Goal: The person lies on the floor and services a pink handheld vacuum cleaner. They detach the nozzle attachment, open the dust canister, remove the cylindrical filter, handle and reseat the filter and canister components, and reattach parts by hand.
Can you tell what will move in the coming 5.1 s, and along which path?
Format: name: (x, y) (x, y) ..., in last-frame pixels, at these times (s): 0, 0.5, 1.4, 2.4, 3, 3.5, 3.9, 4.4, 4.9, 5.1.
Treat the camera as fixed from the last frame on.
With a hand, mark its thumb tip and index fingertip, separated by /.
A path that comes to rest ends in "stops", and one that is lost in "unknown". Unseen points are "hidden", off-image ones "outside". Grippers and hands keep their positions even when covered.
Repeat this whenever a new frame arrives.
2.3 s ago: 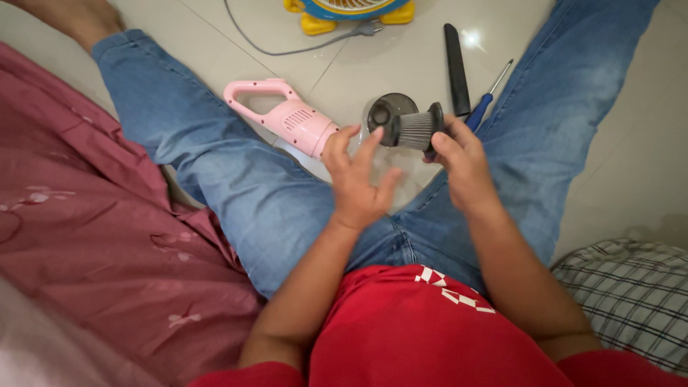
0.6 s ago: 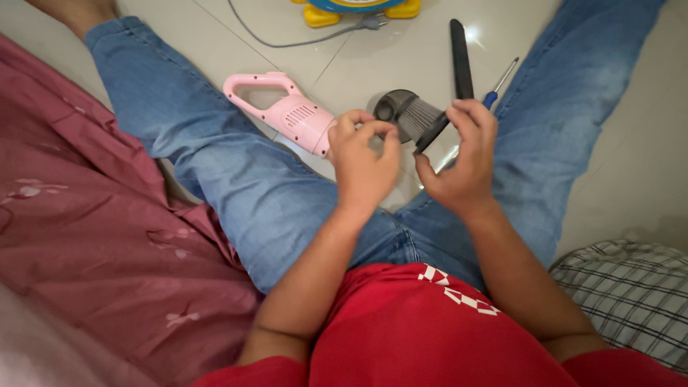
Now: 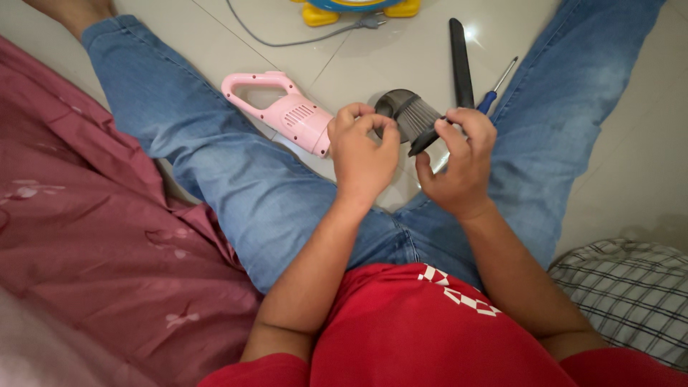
cylindrical pleated filter: (419, 123) (424, 120) (427, 122) (436, 114) (416, 123) (390, 126) (391, 124) (374, 112) (382, 121) (388, 123)
left hand: (391, 126)/(389, 127) (415, 143)/(394, 95) (386, 131)/(395, 107) (370, 130)/(361, 118) (412, 154)/(390, 109) (396, 147)/(368, 111) (393, 144)/(367, 108) (388, 130)/(374, 109) (382, 130)/(386, 117) (383, 132)/(390, 125)
right hand: (424, 151)/(440, 124) (426, 148)/(452, 113) (440, 148)/(445, 102) (447, 133)/(460, 92) (414, 150)/(447, 97) (406, 168)/(473, 105) (419, 175)/(475, 114) (413, 155)/(446, 94) (399, 156)/(422, 99) (415, 138)/(436, 91)

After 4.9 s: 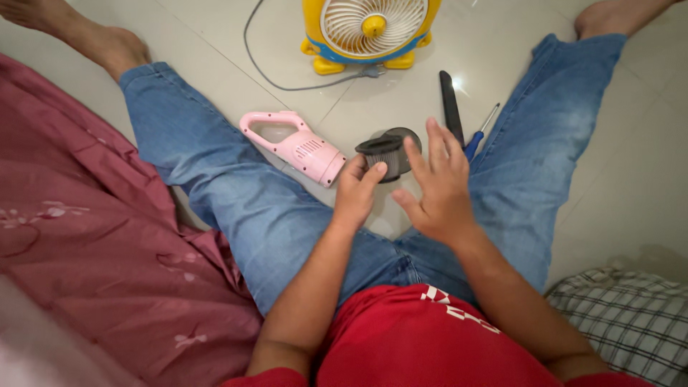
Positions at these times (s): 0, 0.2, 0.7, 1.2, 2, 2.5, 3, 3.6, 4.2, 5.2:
cylindrical pleated filter: (382, 157) (388, 159) (400, 162) (409, 163) (396, 153) (398, 156) (393, 158) (404, 157) (410, 167) (438, 170)
translucent gray dust canister: (403, 145) (403, 145) (403, 145) (403, 145) (395, 148) (397, 153) (404, 160) (411, 157) (404, 167) (421, 175)
left hand: (382, 165)/(386, 154) (382, 167)/(389, 161) (387, 166)/(391, 158) (408, 184)/(399, 153) (398, 180)/(370, 128) (408, 175)/(380, 129) (405, 177)/(385, 160) (417, 190)/(376, 151) (402, 187)/(398, 143) (412, 202)/(388, 157)
right hand: (399, 187)/(419, 138) (413, 172)/(430, 132) (428, 159)/(426, 148) (427, 175)/(438, 168) (387, 180)/(419, 145) (415, 177)/(429, 143) (397, 191)/(419, 149) (398, 195)/(425, 147) (426, 188)/(423, 175) (458, 165)/(453, 175)

